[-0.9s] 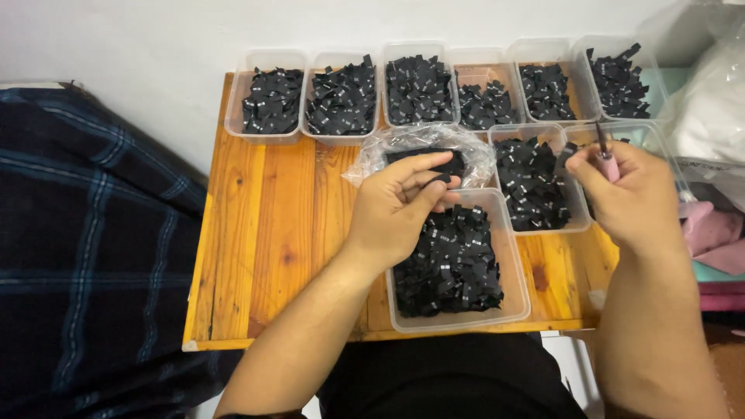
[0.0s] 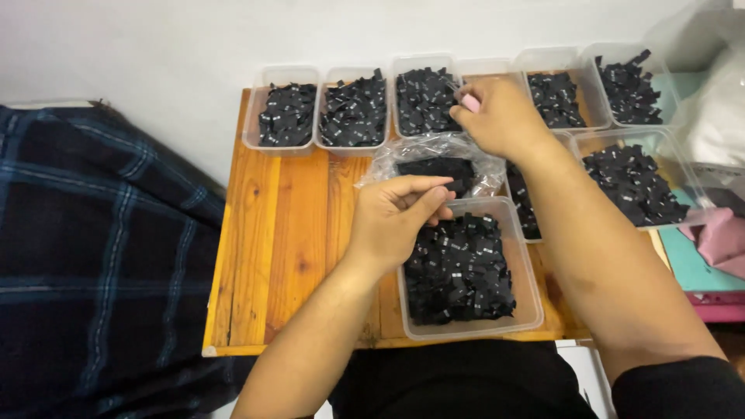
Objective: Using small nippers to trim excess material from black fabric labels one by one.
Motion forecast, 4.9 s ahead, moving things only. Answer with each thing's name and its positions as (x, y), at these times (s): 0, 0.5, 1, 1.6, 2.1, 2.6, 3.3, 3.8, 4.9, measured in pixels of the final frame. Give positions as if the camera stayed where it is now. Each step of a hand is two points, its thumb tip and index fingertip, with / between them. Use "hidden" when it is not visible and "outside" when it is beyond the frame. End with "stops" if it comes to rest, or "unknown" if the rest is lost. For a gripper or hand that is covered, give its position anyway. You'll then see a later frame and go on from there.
pink-handled nippers: (466, 99) (504, 167) (497, 177) (504, 185) (482, 206) (479, 208) (481, 209) (481, 209) (474, 205)
black fabric label: (451, 187) (457, 179) (456, 183) (459, 188) (457, 192) (458, 196) (461, 199) (459, 200) (452, 190)
left hand: (445, 189)/(452, 181) (448, 182)/(452, 170) (453, 191)/(453, 174) (453, 192)/(454, 185) (450, 189)/(453, 187) (451, 194)/(455, 194) (454, 199)/(456, 190) (455, 202)/(456, 191) (450, 195)/(440, 179)
right hand: (456, 108)/(458, 99) (466, 178)/(471, 168) (468, 189)/(468, 185) (487, 191)/(476, 189) (476, 206)/(462, 207) (471, 213)/(460, 211) (475, 212)/(465, 206) (477, 210)/(464, 206) (470, 203)/(456, 207)

